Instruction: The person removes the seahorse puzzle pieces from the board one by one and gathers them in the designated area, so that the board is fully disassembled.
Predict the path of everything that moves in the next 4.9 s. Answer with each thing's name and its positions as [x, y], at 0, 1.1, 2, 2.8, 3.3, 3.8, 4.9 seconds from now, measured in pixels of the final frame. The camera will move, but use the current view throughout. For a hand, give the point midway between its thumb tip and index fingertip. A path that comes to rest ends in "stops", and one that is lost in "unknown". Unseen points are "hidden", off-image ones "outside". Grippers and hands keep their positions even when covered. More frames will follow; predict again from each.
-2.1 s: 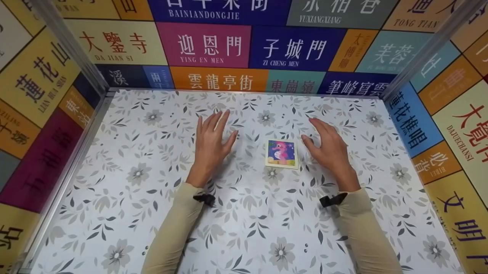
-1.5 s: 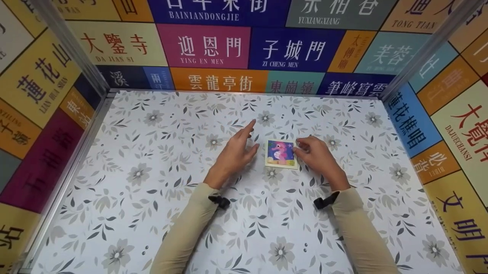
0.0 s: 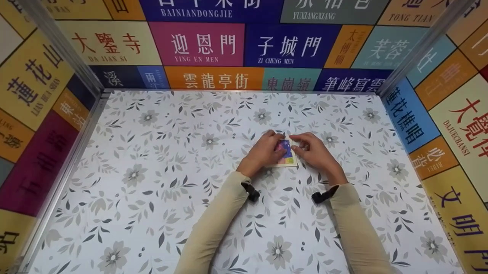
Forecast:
blue corner puzzle piece: [286, 144] [286, 144] [287, 143] [287, 143] [286, 144] [284, 143] [257, 139]
left hand: [289, 140] [292, 142] [292, 141] [294, 141] [296, 141] [290, 139] [263, 136]

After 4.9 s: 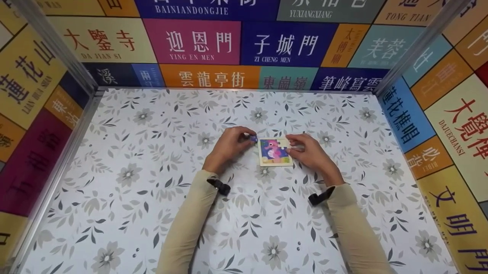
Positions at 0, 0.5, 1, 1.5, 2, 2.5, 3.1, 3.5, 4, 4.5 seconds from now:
left hand: [259, 135] [256, 138] [255, 138] [257, 136] [276, 141] [280, 142] [283, 142] stops

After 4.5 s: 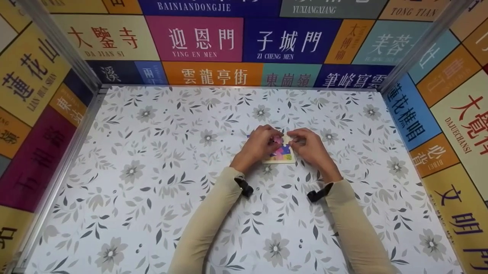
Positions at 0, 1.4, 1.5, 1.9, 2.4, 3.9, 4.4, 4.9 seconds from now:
pink seahorse head puzzle piece: [277, 139] [267, 139] [263, 137] [251, 138] [242, 140] hidden [240, 138] [240, 138]
left hand: [285, 136] [272, 133] [267, 132] [254, 133] [247, 136] [271, 139] stops

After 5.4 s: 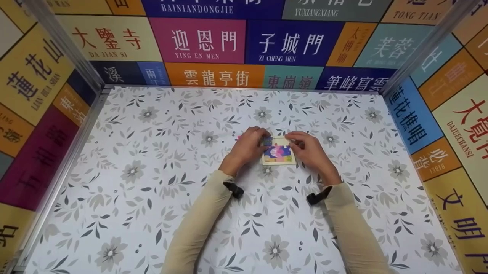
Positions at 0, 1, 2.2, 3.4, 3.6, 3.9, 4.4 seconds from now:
teal corner puzzle piece: [268, 142] [258, 140] [229, 139] stops
left hand: [274, 138] [264, 136] [234, 135] [240, 134] [254, 136] [273, 144] [286, 146]

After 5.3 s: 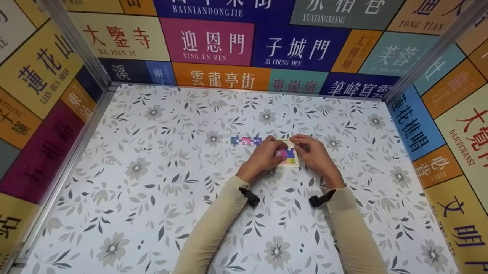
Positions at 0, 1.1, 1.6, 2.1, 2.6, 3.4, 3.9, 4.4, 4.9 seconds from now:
blue and pink edge puzzle piece: [290, 154] [290, 153] [290, 152] [289, 151] [288, 148] [267, 143] [258, 147] stops
left hand: [291, 149] [290, 145] [290, 145] [290, 145] [289, 141] [269, 137] [259, 142] [258, 147] [259, 147]

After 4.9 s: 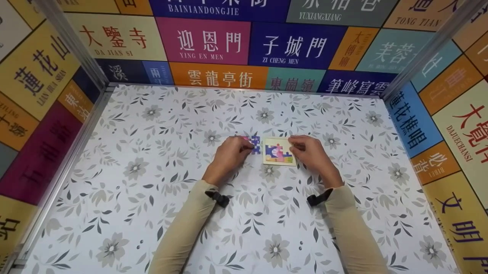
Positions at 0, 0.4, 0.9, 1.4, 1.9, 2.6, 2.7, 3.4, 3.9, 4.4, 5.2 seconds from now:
left hand: [257, 146] [257, 146] [257, 146] [259, 144] [275, 145] [283, 145] stops

